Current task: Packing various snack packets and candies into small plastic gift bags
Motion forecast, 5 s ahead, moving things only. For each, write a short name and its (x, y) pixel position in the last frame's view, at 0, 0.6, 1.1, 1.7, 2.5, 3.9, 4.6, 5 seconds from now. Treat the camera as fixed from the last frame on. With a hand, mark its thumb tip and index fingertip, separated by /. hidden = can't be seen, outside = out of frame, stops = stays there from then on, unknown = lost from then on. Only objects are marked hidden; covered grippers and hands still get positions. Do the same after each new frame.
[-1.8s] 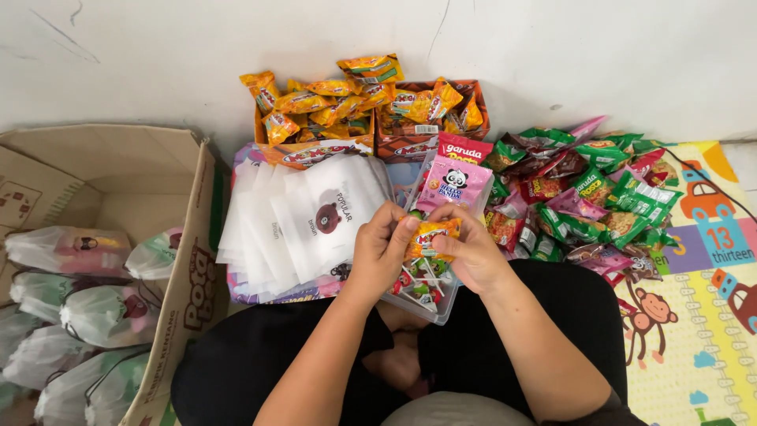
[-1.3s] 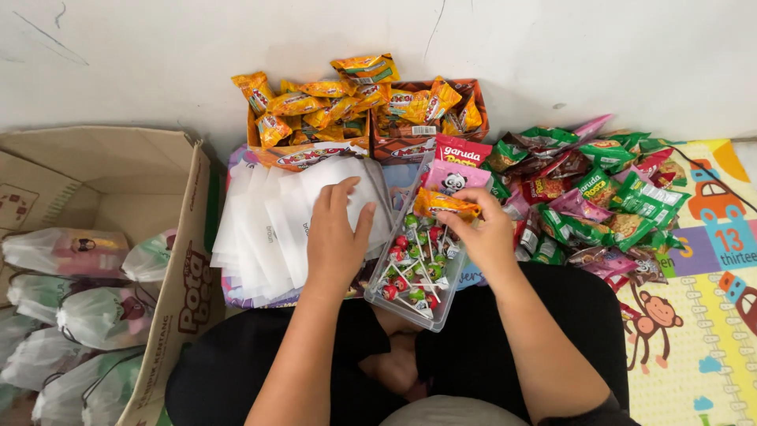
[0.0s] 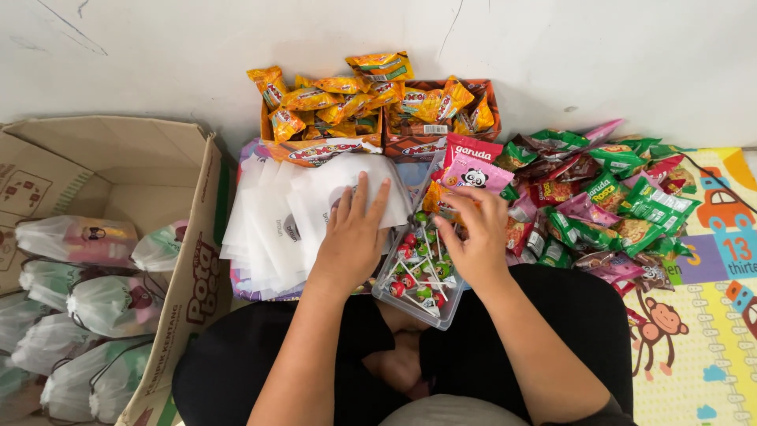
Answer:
orange snack packet: (440, 199) (458, 202) stops
red Garuda snack packet: (472, 151) (472, 151) (472, 151) (472, 151) (472, 151) (467, 150) (473, 185) (458, 214)
frosted drawstring bag with bear print: (349, 201) (434, 231) (412, 238) (467, 230) (375, 211) (397, 210) (383, 204) (378, 202)
left hand: (383, 228)/(385, 183) (371, 240)/(389, 207) (310, 261)/(329, 191) (410, 224)/(402, 189) (330, 193)/(301, 154) (398, 227)/(407, 208) (402, 230)/(405, 191) (413, 233)/(420, 187)
right hand: (436, 216)/(441, 197) (491, 213)/(495, 213) (486, 217)/(486, 220) (523, 222)/(505, 233) (450, 222)/(443, 212) (483, 147)/(483, 136) (526, 168)/(535, 179) (498, 209)/(506, 208)

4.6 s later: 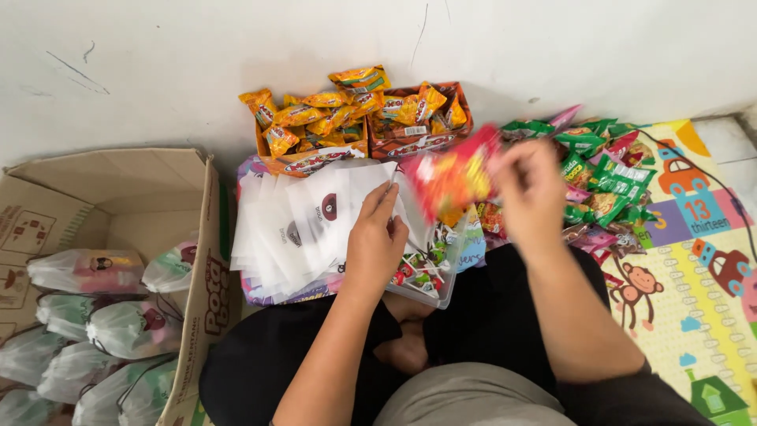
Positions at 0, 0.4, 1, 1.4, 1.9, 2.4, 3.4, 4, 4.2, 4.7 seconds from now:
orange snack packet: (451, 214) (451, 214) (451, 214) (451, 214) (451, 214) (451, 214) (451, 214) (451, 214) (451, 214) (450, 167)
red Garuda snack packet: (453, 175) (444, 202) (393, 200) (403, 188) (372, 199) (333, 175) hidden hidden hidden (359, 224)
pink Hello Panda packet: (459, 160) (459, 160) (459, 160) (459, 160) (459, 160) (454, 146) (325, 99) (327, 135) (307, 142) (319, 151)
frosted drawstring bag with bear print: (376, 201) (372, 199) (416, 196) (431, 188) (390, 192) (351, 165) (395, 179) (382, 174) (361, 171) (360, 220)
left hand: (395, 222)/(395, 187) (406, 223)/(407, 182) (484, 257)/(493, 227) (389, 162)/(393, 172) (363, 199)/(349, 202) (335, 190)/(330, 171) (393, 213)/(381, 189) (375, 197)/(363, 180) (345, 193)/(345, 180) (326, 215)/(332, 173)
right hand: (496, 155)/(505, 164) (478, 194)/(485, 193) (438, 224)/(437, 220) (445, 220)/(439, 214) (461, 206)/(449, 195) (461, 177)/(467, 166) (452, 178)/(404, 175) (446, 182)/(441, 170) (463, 155)/(461, 139) (451, 197)/(461, 160)

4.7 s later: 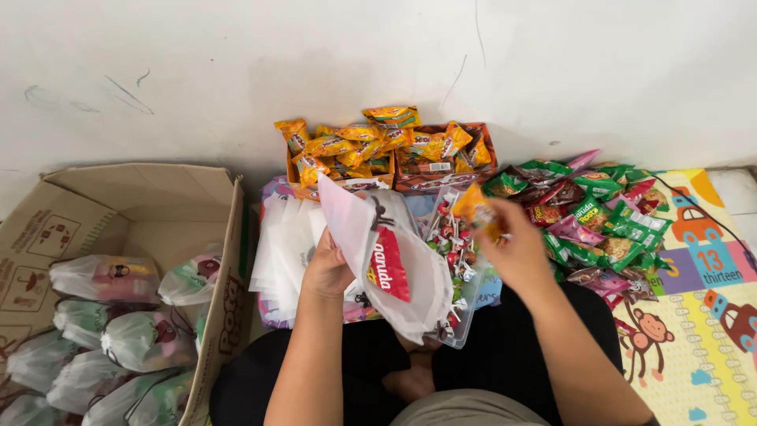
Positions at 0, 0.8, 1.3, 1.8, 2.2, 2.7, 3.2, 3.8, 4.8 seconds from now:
orange snack packet: (475, 209) (470, 222) (459, 216) (452, 221) hidden hidden hidden hidden (362, 228)
red Garuda snack packet: (387, 263) hidden hidden hidden hidden hidden hidden hidden (381, 240)
pink Hello Panda packet: (371, 209) (395, 229) (399, 226) (402, 233) (412, 234) (415, 234) (427, 232) (429, 236) hidden
frosted drawstring bag with bear print: (384, 256) (422, 236) (421, 233) (426, 238) (427, 239) (431, 241) (439, 241) (446, 246) (375, 224)
left hand: (353, 249)/(359, 206) (408, 266)/(401, 222) (407, 266)/(399, 223) (409, 266)/(398, 221) (430, 273)/(414, 211) (426, 254)/(411, 211) (433, 275)/(421, 223) (432, 276)/(419, 226) (339, 237)/(347, 200)
right hand: (474, 238)/(486, 202) (490, 249)/(524, 229) (474, 229)/(475, 227) (466, 242)/(468, 239) (450, 246)/(451, 237) (442, 251)/(448, 238) (456, 242)/(461, 240) (460, 240)/(463, 240) (439, 273)/(441, 257)

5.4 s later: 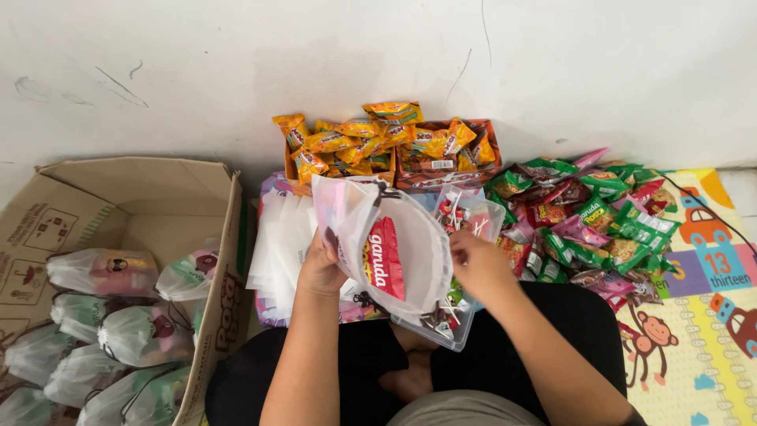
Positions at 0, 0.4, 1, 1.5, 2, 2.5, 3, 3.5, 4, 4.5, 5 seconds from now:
red Garuda snack packet: (383, 257) (402, 244) (434, 224) hidden hidden hidden hidden hidden hidden hidden hidden
pink Hello Panda packet: hidden (366, 216) hidden hidden hidden hidden hidden hidden hidden (429, 262) (425, 235)
frosted drawstring bag with bear print: (380, 243) (404, 234) (424, 219) (447, 211) (423, 237) (422, 240) (424, 245) (418, 243) (419, 247) (435, 247) (426, 213)
green lollipop: (455, 263) (460, 250) hidden hidden (415, 238) (414, 250) hidden hidden hidden hidden hidden
left hand: (342, 249)/(353, 201) (376, 254)/(379, 239) (392, 237)/(401, 214) (405, 225)/(380, 191) (407, 230)/(391, 218) (373, 215)/(372, 212) (354, 212)/(364, 211) (303, 202)/(309, 198) (416, 293)/(411, 212) (432, 270)/(417, 252) (408, 217)/(385, 189)
right hand: (446, 261)/(445, 253) (479, 281)/(474, 270) (518, 252)/(504, 221) (458, 217)/(466, 197) (456, 231)/(447, 225) (473, 226)/(461, 222) (525, 206)/(502, 204) (553, 190)/(533, 191) (424, 243)/(425, 219) (466, 200)/(469, 176) (433, 237)/(443, 225)

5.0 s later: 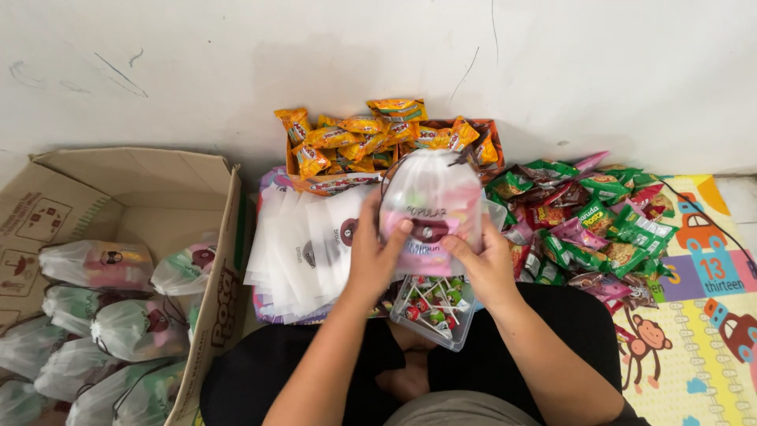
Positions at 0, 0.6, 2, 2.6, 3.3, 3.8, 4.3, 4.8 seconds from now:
frosted drawstring bag with bear print: (431, 213) (417, 214) (411, 212) (424, 235) (280, 253) (19, 387) (103, 262) (130, 270)
left hand: (412, 216)/(389, 187) (419, 245)/(404, 216) (392, 235)/(389, 191) (423, 256)/(412, 222) (261, 262)/(242, 243) outside (70, 282)/(59, 276) (116, 283)/(66, 269)
right hand: (437, 237)/(446, 225) (452, 234)/(474, 191) (421, 277)/(427, 246) (442, 271)/(457, 227) (442, 268)/(450, 235) (482, 256)/(484, 241) (492, 265)/(493, 247) (496, 247)/(498, 233)

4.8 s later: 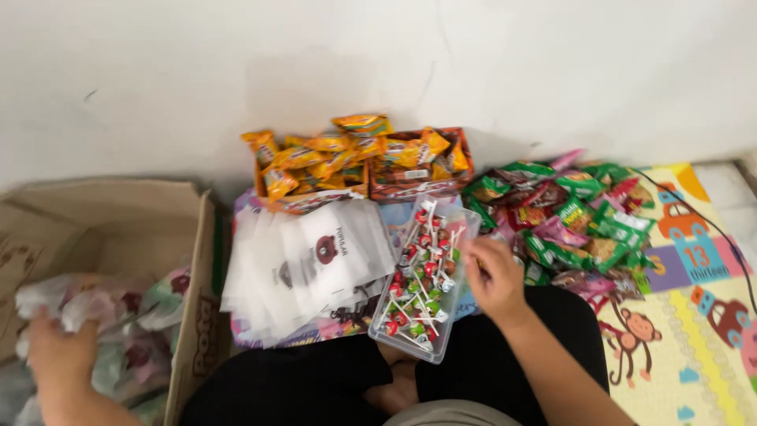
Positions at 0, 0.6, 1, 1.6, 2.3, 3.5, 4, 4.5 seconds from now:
green Garuda Rosta packet: hidden (583, 213) (575, 234) (472, 260) (429, 293) (449, 212) (442, 218) (442, 218)
left hand: (92, 320)/(40, 309) (313, 291)/(304, 271) (313, 287)/(306, 266) (485, 314)/(443, 249) (427, 308)/(421, 277) (413, 285)/(407, 258) (405, 281)/(403, 258) (403, 279)/(404, 260)
right hand: (468, 258)/(469, 244) (565, 242)/(568, 227) (558, 243)/(581, 233) (507, 298)/(486, 233) (442, 297)/(441, 251) (441, 214)/(480, 178) (422, 166)/(425, 161) (419, 167)/(421, 161)

